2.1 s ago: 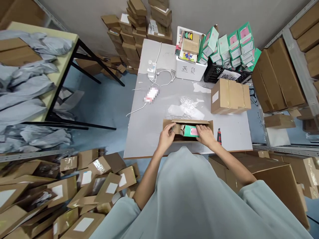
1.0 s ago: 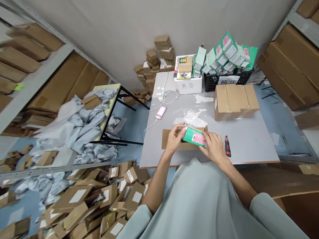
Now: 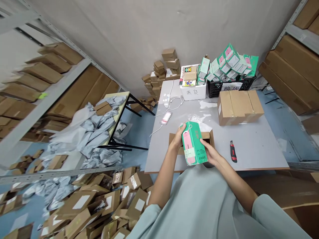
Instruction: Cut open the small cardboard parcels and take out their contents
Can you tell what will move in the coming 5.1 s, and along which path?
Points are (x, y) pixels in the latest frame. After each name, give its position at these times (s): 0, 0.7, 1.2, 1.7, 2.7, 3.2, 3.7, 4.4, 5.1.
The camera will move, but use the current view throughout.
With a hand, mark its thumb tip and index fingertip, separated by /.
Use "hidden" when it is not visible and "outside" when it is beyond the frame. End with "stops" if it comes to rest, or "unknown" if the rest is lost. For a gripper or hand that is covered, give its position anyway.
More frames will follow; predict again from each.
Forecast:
green and pink product box: (193, 143) (199, 135) (199, 134) (200, 132) (200, 138) (196, 118) (204, 83) (211, 53) (200, 66)
left hand: (186, 123)/(192, 128) (189, 116)/(188, 120) (192, 119)/(189, 117) (194, 118)/(192, 117) (187, 117)/(192, 117) (177, 110)/(183, 107) (199, 106)/(197, 101) (208, 70)/(207, 68) (180, 116)/(179, 116)
right hand: (198, 139)/(192, 144) (205, 146)/(200, 141) (208, 143)/(200, 141) (199, 148)/(209, 131) (208, 148)/(204, 141) (205, 137)/(207, 122) (202, 106)/(209, 100) (211, 65)/(212, 67) (215, 117)/(216, 117)

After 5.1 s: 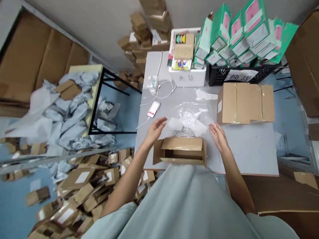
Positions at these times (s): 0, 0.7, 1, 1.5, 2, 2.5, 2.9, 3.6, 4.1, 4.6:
open cardboard parcel: (182, 151) (182, 151) (182, 151) (182, 151) (182, 151) (182, 151) (182, 151) (180, 152) (185, 155) (183, 158)
clear plastic wrapping: (187, 121) (178, 128) (182, 124) (184, 121) (183, 121) (165, 156) (174, 178) (194, 186) (182, 168) (175, 161)
left hand: (167, 122)/(166, 119) (168, 137)/(164, 126) (179, 139)/(184, 120) (187, 130)/(188, 121) (184, 125)/(186, 121) (168, 160)/(170, 158) (177, 176)/(179, 166) (173, 167)/(179, 162) (173, 175)/(178, 176) (174, 177)/(176, 176)
right hand: (212, 125)/(214, 123) (188, 137)/(192, 117) (185, 140)/(186, 118) (191, 133)/(189, 119) (190, 124)/(187, 121) (184, 157)/(174, 152) (184, 175)/(178, 165) (210, 176)/(202, 166) (190, 159)/(184, 156) (186, 157)/(184, 146)

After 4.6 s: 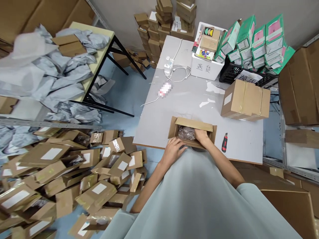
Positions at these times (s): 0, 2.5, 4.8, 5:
open cardboard parcel: (192, 133) hidden outside outside
clear plastic wrapping: (187, 133) hidden outside outside

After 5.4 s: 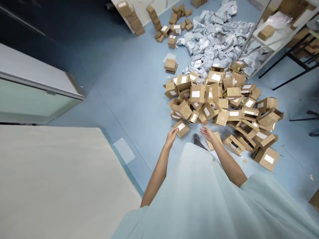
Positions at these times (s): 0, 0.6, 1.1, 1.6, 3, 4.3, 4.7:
left hand: (180, 128)/(179, 129) (240, 184)/(235, 180) outside outside outside outside unknown
right hand: (204, 127)/(203, 127) (257, 199)/(255, 197) outside outside outside outside outside

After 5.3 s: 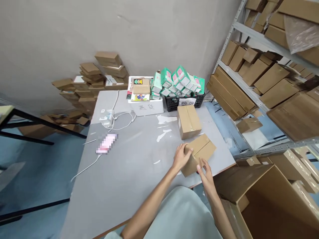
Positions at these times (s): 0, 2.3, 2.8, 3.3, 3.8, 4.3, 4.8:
small taped cardboard parcel: (198, 154) (159, 162) (160, 160) (161, 166) (165, 163) (157, 169) (157, 167)
left hand: (191, 149)/(190, 145) (140, 180)/(143, 179) (128, 183)/(142, 179) (118, 183)/(131, 175) (150, 183)/(151, 178) (139, 184)/(139, 180) (134, 186)/(141, 185)

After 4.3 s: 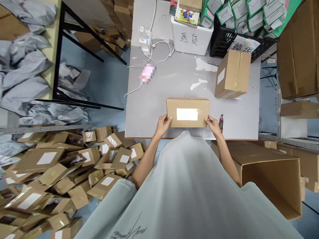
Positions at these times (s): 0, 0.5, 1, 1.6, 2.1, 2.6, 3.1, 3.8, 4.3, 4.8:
small taped cardboard parcel: (187, 113) (187, 111) (187, 108) (186, 114) (189, 113) (205, 112) (189, 114) (199, 111) (201, 110) (167, 107)
left hand: (171, 118)/(170, 114) (166, 117)/(171, 119) (164, 118)/(170, 119) (169, 114)/(169, 112) (169, 115)/(171, 113) (188, 115)/(188, 114) (175, 116)/(174, 115) (196, 113)/(190, 111) (197, 111)/(194, 108) unknown
right hand: (205, 118)/(202, 115) (205, 118)/(202, 118) (203, 122)/(200, 120) (202, 118)/(201, 115) (198, 119)/(202, 112) unknown

